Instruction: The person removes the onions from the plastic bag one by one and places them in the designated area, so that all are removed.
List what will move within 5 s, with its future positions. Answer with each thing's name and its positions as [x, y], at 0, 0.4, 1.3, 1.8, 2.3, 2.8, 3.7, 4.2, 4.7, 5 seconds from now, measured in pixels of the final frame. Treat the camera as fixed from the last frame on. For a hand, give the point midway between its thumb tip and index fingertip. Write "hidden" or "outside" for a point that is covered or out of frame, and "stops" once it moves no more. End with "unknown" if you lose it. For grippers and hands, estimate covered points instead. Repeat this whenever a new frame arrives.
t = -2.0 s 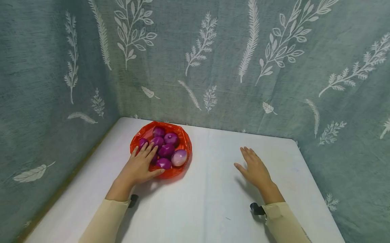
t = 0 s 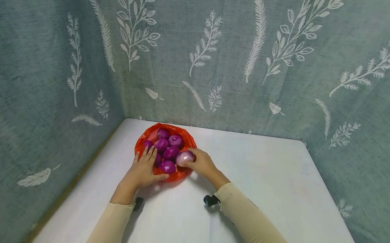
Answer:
pale purple and white onion: [185, 159] [191, 155] [216, 152] [215, 152] [215, 153] [215, 153] [218, 155] stops
right hand: [180, 156] [189, 151] [215, 150] [215, 150] [214, 151] [215, 150] [190, 145] [176, 147] [173, 149] [174, 151]

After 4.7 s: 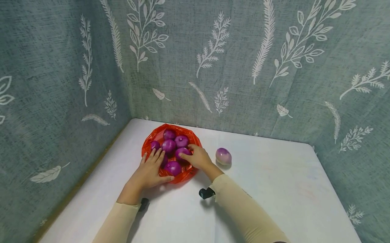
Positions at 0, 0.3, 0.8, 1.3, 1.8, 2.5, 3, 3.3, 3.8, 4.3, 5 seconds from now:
purple onion: [183, 155] [184, 155] [187, 153] [197, 153] [209, 152] [224, 153] [233, 156] [238, 157] [244, 158] stops
right hand: [179, 150] [180, 152] [183, 150] [194, 149] [205, 150] [221, 151] [229, 153] [234, 155] [241, 155] stops

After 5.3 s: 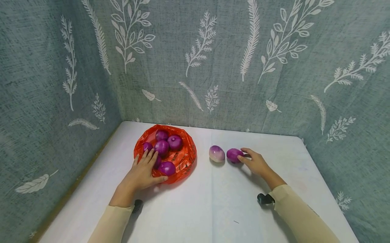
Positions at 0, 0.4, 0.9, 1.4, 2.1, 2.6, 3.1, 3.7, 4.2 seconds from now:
right hand: [234, 152] [233, 147] [217, 143] [192, 149] [172, 157] [165, 160] [162, 165] [161, 168] [167, 162]

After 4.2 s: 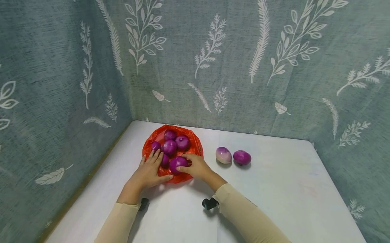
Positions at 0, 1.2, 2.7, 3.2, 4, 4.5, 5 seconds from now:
purple onion: [179, 165] [203, 153] [233, 153] [244, 153] [258, 156] [263, 158] [263, 161]
right hand: [174, 161] [200, 149] [231, 149] [242, 149] [256, 153] [260, 155] [261, 157]

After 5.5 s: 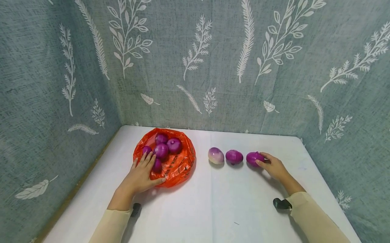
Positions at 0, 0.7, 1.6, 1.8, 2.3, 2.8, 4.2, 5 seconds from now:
right hand: [252, 156] [253, 158] [252, 149] [250, 144] [233, 143] [218, 144] [170, 157] [154, 162]

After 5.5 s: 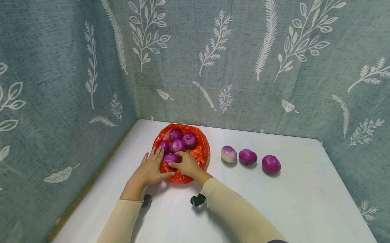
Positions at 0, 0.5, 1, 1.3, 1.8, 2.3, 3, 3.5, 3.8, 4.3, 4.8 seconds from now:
purple onion: [172, 160] [176, 162] [188, 161] [197, 162] [207, 166] [215, 172] [223, 176] [225, 175] [220, 176] [220, 178] [226, 177]
right hand: [168, 158] [173, 157] [186, 158] [196, 160] [205, 164] [214, 170] [222, 174] [223, 174] [223, 174] [214, 176] [219, 175]

